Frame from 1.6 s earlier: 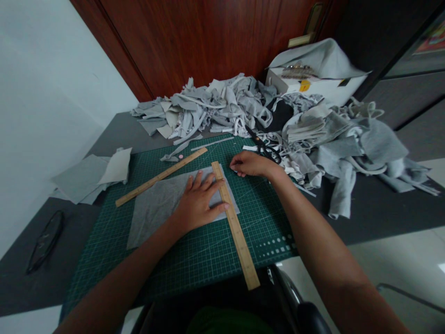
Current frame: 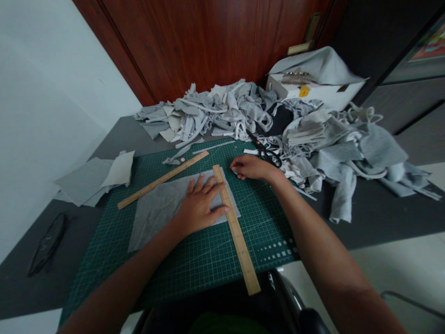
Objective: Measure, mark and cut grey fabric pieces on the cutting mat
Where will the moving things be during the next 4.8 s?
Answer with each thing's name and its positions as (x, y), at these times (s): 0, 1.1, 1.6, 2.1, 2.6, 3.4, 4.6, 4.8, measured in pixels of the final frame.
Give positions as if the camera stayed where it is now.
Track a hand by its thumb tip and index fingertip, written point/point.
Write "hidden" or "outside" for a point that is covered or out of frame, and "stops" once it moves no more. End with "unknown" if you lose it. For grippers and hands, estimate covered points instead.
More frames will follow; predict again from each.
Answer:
right hand: (234, 170)/(232, 173) (223, 166)/(220, 166) (222, 165)/(218, 166) (222, 165)/(217, 168) (222, 167)/(220, 174) (231, 170)/(226, 173) (223, 168)/(220, 172) (224, 169)/(221, 175)

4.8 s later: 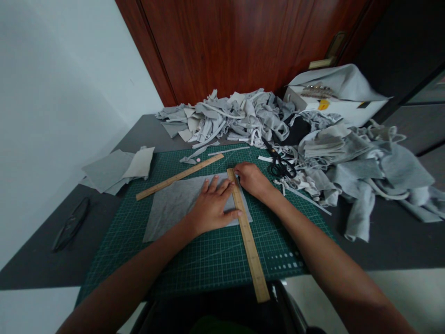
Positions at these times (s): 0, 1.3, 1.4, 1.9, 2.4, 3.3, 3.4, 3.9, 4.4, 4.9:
wide wooden ruler: (246, 231) (246, 231) (246, 231) (246, 231) (246, 231) (246, 231) (244, 226) (250, 213) (276, 190) (276, 190)
small light blue tailor's chalk: (237, 177) (244, 181) (246, 185) (247, 203) (247, 205) (288, 194) (296, 191) (294, 198) stops
right hand: (238, 173)/(234, 178) (245, 178)/(240, 181) (248, 183)/(242, 183) (251, 205)/(240, 203) (253, 208)/(243, 210) (291, 195)/(286, 192) (299, 187)/(295, 185) (267, 237)/(266, 237) (282, 172)/(278, 170) (277, 171)/(278, 160)

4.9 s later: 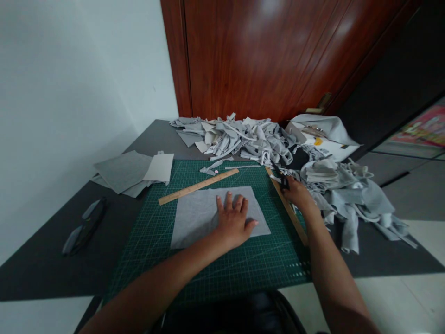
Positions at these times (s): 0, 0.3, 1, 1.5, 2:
black scissors: (282, 179) (287, 182) (267, 183) (274, 279) outside
rectangular grey fabric piece: (212, 214) (212, 214) (211, 216) (202, 223) (205, 227)
left hand: (258, 221)/(248, 200) (258, 225)/(244, 201) (257, 241)/(247, 205) (242, 235)/(236, 204) (244, 259)/(242, 204)
right hand: (285, 189)/(284, 179) (286, 184)/(289, 178) (273, 181)/(265, 177) (295, 320)/(266, 264) outside

